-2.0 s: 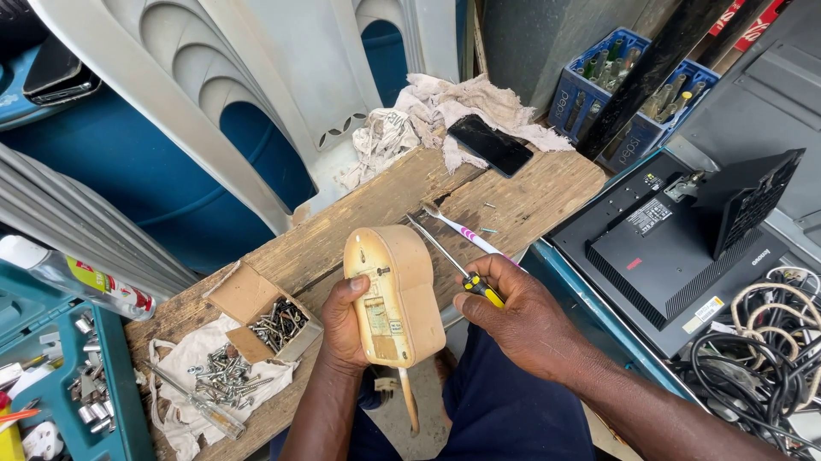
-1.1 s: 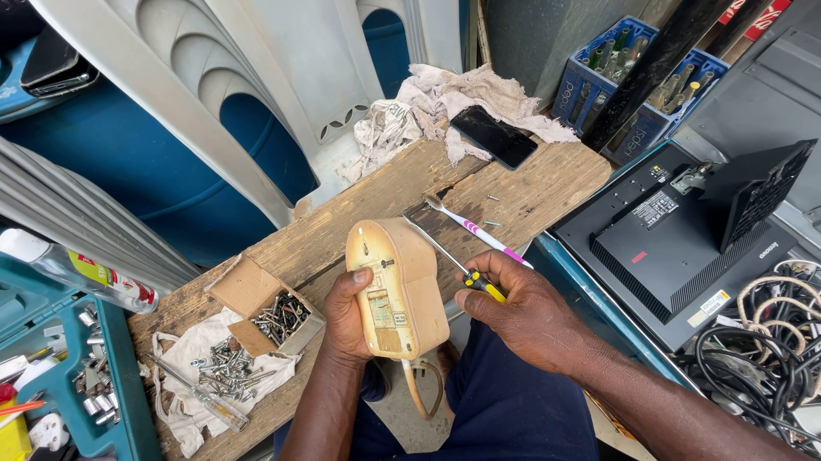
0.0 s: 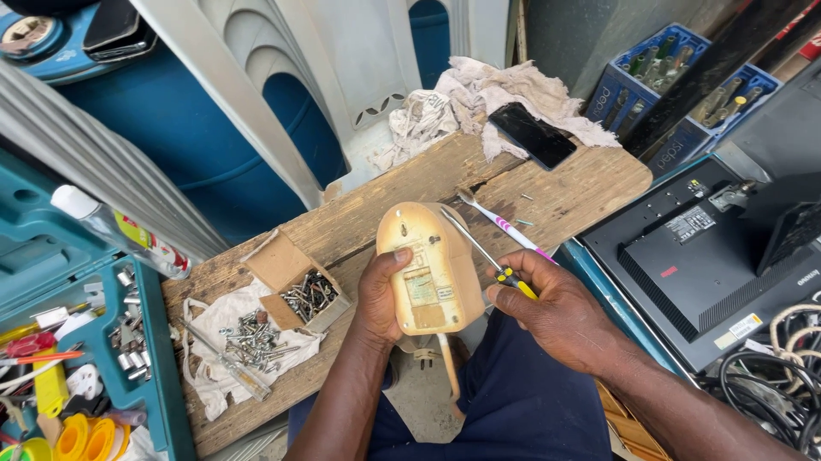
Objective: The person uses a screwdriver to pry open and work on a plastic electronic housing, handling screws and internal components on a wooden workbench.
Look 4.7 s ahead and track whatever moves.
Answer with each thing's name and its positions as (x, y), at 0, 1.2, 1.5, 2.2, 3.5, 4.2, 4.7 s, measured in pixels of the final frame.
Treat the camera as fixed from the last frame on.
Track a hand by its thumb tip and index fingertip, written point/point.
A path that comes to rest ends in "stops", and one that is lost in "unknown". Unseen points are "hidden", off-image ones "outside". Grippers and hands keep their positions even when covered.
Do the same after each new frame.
beige plastic electronic housing with cord: (428, 268) (424, 249) stops
yellow and black screwdriver: (502, 270) (502, 249) (503, 247) (498, 248) (494, 248) (511, 236) (517, 211)
left hand: (413, 262)/(420, 234) (415, 242)/(385, 217) (410, 243)/(379, 218) (408, 240)/(379, 216) (408, 239)/(378, 213) (414, 238)/(380, 212) (414, 238)/(378, 214)
right hand: (500, 295)/(488, 273) (509, 278)/(510, 249) (517, 270)/(518, 247) (514, 273)/(514, 249) (513, 272)/(509, 248) (535, 249)/(533, 230) (540, 204)/(561, 197)

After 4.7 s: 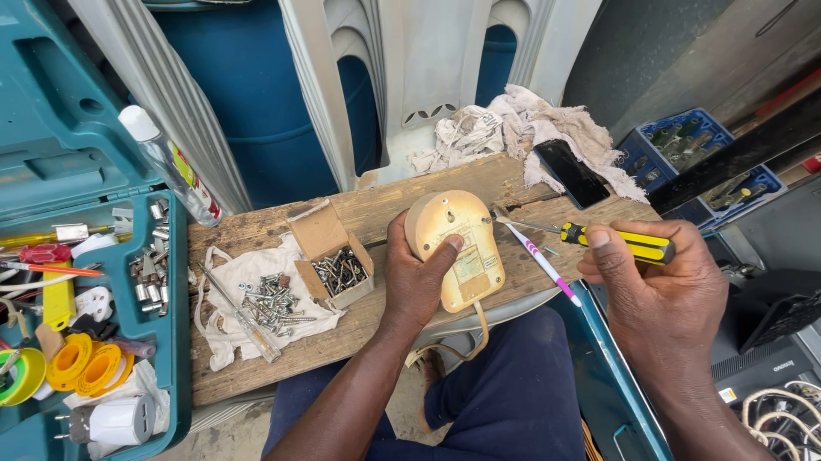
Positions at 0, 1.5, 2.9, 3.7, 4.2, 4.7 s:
left hand: (456, 239)/(420, 210) (457, 245)/(423, 209) (472, 249)/(428, 211) (470, 247)/(428, 212) (475, 248)/(429, 212) (467, 243)/(424, 211)
right hand: (601, 232)/(620, 230) (600, 280)/(576, 225) (597, 260)/(597, 224) (584, 238)/(585, 222) (585, 234)/(585, 222) (570, 227)/(582, 245)

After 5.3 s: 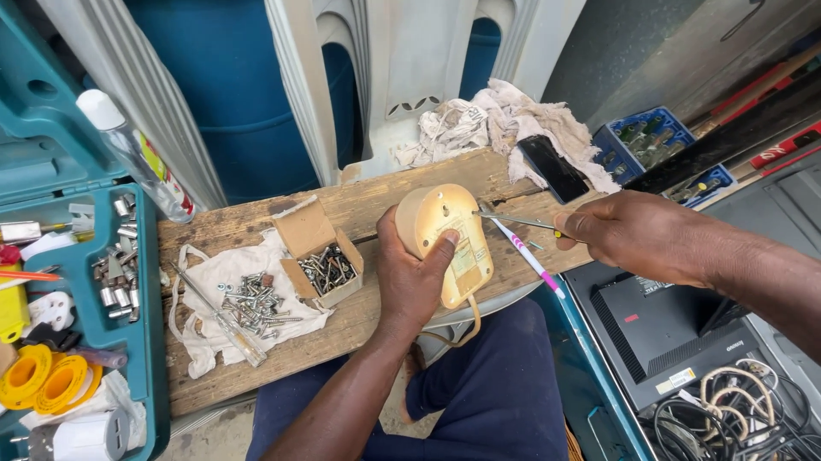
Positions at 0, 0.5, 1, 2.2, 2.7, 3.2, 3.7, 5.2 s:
yellow and black screwdriver: (559, 229) (565, 237) (565, 230) (554, 223) (523, 213) (521, 196) (526, 192) (522, 187)
left hand: (452, 237)/(408, 208) (460, 240)/(414, 208) (464, 242)/(415, 205) (444, 234)/(403, 204) (440, 233)/(401, 204) (428, 227)/(395, 206) stops
right hand: (566, 223)/(557, 244) (569, 226)/(566, 269) (558, 247)/(598, 237) (558, 229)/(547, 210) (546, 219)/(541, 202) (532, 179)/(549, 165) (542, 202)/(542, 162) (532, 184)/(540, 171)

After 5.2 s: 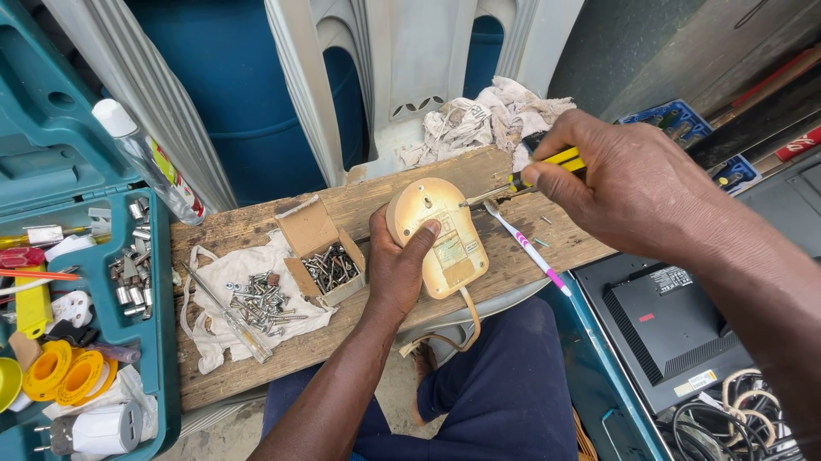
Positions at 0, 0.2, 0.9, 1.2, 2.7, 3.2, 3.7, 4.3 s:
yellow and black screwdriver: (521, 181) (510, 190) (518, 183) (524, 179) (521, 185) (533, 185) (541, 187) (583, 164)
right hand: (531, 177)/(540, 164) (525, 202)/(513, 168) (525, 167)/(543, 151) (535, 190)/(542, 141) (549, 186)/(512, 149) (535, 172)/(539, 112) (550, 171)/(566, 130) (555, 154)/(551, 150)

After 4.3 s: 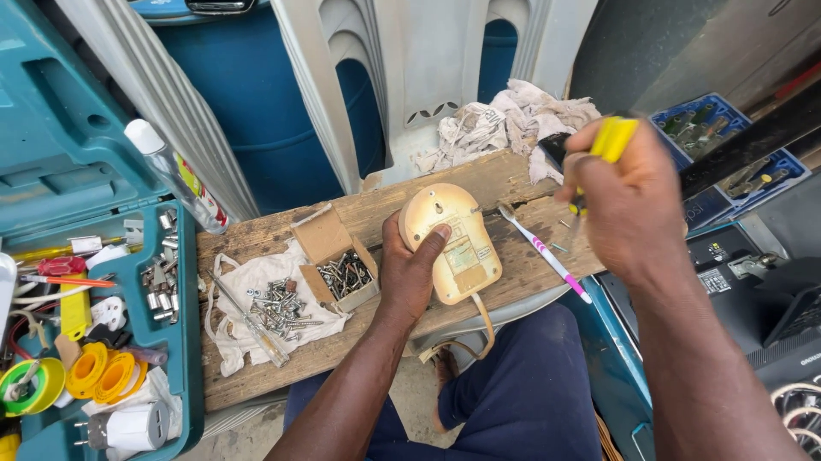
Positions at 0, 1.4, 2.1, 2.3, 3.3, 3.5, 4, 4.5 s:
beige plastic electronic housing with cord: (452, 242) (450, 242) (451, 247) (451, 245) (452, 247) (452, 251) (461, 257) (461, 257)
yellow and black screwdriver: (594, 170) (496, 208) (490, 218) (495, 215) (498, 217) (501, 223) (574, 208) (574, 207)
small metal screw: hidden hidden hidden hidden (476, 210) (477, 216) (520, 200) (530, 196)
left hand: (442, 230)/(416, 211) (453, 229)/(419, 210) (458, 229)/(423, 210) (455, 229)/(423, 210) (454, 233)/(425, 209) (449, 236)/(423, 209) (460, 251)/(432, 207) (460, 249)/(433, 206)
right hand: (564, 161)/(560, 157) (473, 209)/(497, 214) (479, 215)/(485, 201) (474, 214)/(493, 212) (485, 222)/(482, 210) (487, 227)/(480, 215) (528, 202)/(533, 181) (535, 200)/(533, 180)

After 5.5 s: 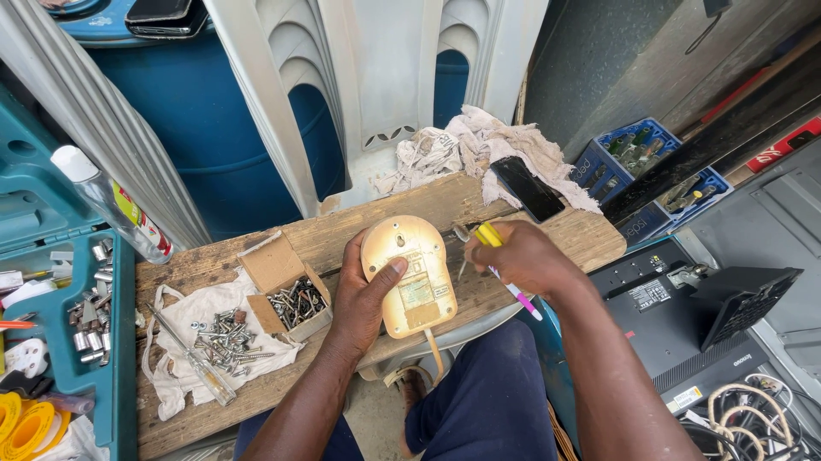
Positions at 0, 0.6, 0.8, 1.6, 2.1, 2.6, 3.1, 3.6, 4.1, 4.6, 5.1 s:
yellow and black screwdriver: (490, 238) (470, 250) (469, 253) (476, 246) (499, 177) (390, 216) (509, 175) (485, 219) (467, 256) stops
clear-handled tester screwdriver: (194, 360) (194, 360) (194, 360) (194, 360) (194, 360) (194, 360) (194, 360) (194, 360) (194, 360) (190, 347) (257, 280)
left hand: (407, 264)/(378, 227) (400, 254)/(365, 222) (407, 268)/(354, 231) (400, 278)/(361, 238) (403, 278)/(360, 237) (396, 276)/(360, 234) (397, 281)/(360, 237) (399, 279)/(359, 241) (330, 294)/(343, 241) (399, 283)/(360, 241) (392, 283)/(373, 260)
right hand: (476, 258)/(471, 252) (460, 264)/(467, 261) (459, 263)/(466, 259) (465, 260)/(472, 254) (479, 175)/(477, 168) (400, 194)/(409, 171) (506, 183)/(502, 166) (468, 217)/(483, 227) (300, 302)/(303, 286) (226, 384)/(243, 370) (309, 276)/(303, 248)

